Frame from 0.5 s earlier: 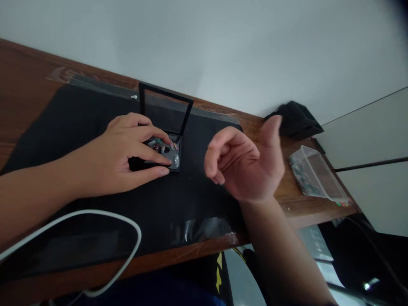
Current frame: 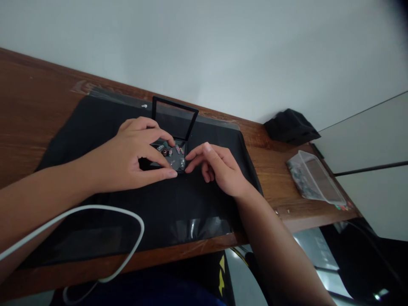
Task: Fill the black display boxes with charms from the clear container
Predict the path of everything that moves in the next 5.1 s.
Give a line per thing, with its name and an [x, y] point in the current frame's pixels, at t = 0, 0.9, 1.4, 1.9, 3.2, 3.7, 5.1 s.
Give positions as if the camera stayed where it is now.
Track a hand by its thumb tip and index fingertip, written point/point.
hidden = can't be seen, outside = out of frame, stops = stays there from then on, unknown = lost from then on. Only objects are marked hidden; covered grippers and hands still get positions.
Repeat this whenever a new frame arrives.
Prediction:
left hand: [173, 170]/[168, 173] [171, 168]/[163, 172] [169, 165]/[170, 171] [166, 148]/[165, 149] [163, 150]/[160, 142] [166, 148]/[163, 143] [161, 143]/[164, 138]
right hand: [198, 139]/[185, 160] [214, 135]/[185, 153] [207, 138]/[186, 162] [195, 145]/[185, 161] [184, 148]/[170, 139] [178, 151]/[171, 137] [177, 155]/[167, 140]

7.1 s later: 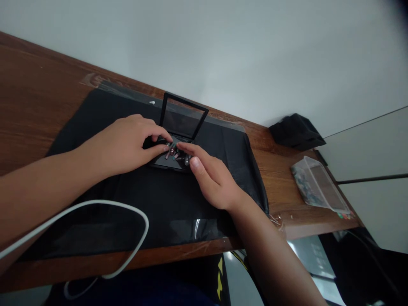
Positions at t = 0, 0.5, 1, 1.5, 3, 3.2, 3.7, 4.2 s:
left hand: [167, 145]/[170, 144] [172, 155]/[173, 135] [169, 152]/[169, 137] [163, 139]/[154, 135] [180, 161]/[176, 169] [181, 163]/[181, 167] [181, 160]/[184, 159] [176, 149]/[173, 155]
right hand: [186, 159]/[176, 146] [191, 160]/[181, 137] [200, 163]/[183, 138] [220, 145]/[224, 117] [186, 163]/[185, 151] [186, 163]/[184, 151] [187, 164]/[185, 150] [187, 167]/[185, 151]

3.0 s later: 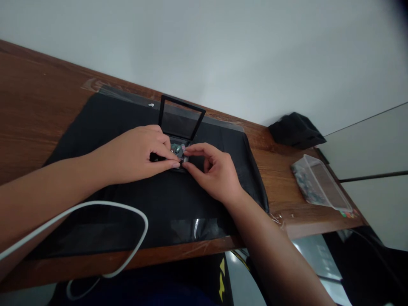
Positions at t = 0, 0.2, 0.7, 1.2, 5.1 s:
left hand: [178, 162]/[176, 169] [180, 163]/[180, 168] [180, 160]/[183, 159] [174, 150]/[172, 156] unknown
right hand: [185, 164]/[183, 152] [185, 163]/[183, 151] [185, 164]/[183, 150] [186, 167]/[184, 152] [201, 161]/[180, 145]

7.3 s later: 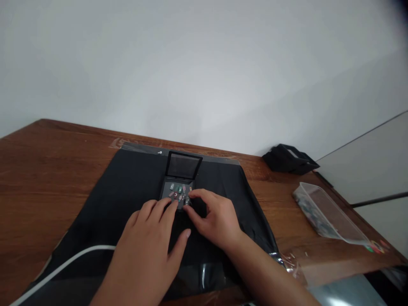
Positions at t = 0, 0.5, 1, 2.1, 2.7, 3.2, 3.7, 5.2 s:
right hand: [187, 205]/[186, 196] [193, 201]/[191, 191] [197, 198]/[190, 191] [192, 200]/[186, 191] [190, 200]/[186, 188] [194, 198]/[191, 186] [188, 198]/[188, 188] [194, 196]/[191, 190]

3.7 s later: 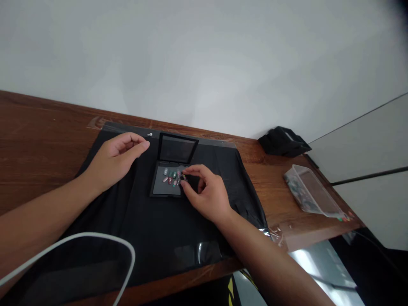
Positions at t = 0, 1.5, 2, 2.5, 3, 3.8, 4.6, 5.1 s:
left hand: [150, 145]/[145, 147] [153, 155]/[152, 157] [155, 157]/[153, 153] [162, 163]/[159, 136] [164, 169]/[165, 149] [164, 169]/[164, 139] stops
right hand: [183, 182]/[184, 173] [189, 180]/[187, 174] [189, 181]/[186, 175] [189, 173]/[197, 156] [180, 187]/[191, 157] [182, 187]/[188, 176] [179, 189]/[180, 181] [179, 191]/[179, 184]

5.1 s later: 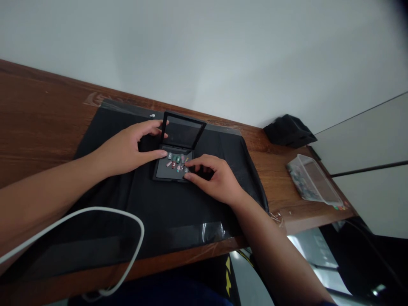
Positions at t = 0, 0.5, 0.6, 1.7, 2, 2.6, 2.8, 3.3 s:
black hinged display box: [177, 148] [178, 149] [178, 149] [177, 153] [177, 159] [176, 162] stops
left hand: [168, 152]/[166, 122] [168, 152]/[165, 127] [168, 152]/[165, 128] [163, 142]/[164, 138] [163, 145]/[164, 139] [162, 154]/[163, 152] [160, 155]/[163, 153] [163, 171]/[168, 137]
right hand: [184, 174]/[184, 167] [188, 170]/[189, 163] [195, 162]/[195, 159] [208, 156]/[211, 130] [217, 156]/[206, 134] [193, 170]/[187, 148] [188, 177]/[186, 147] [183, 185]/[188, 148]

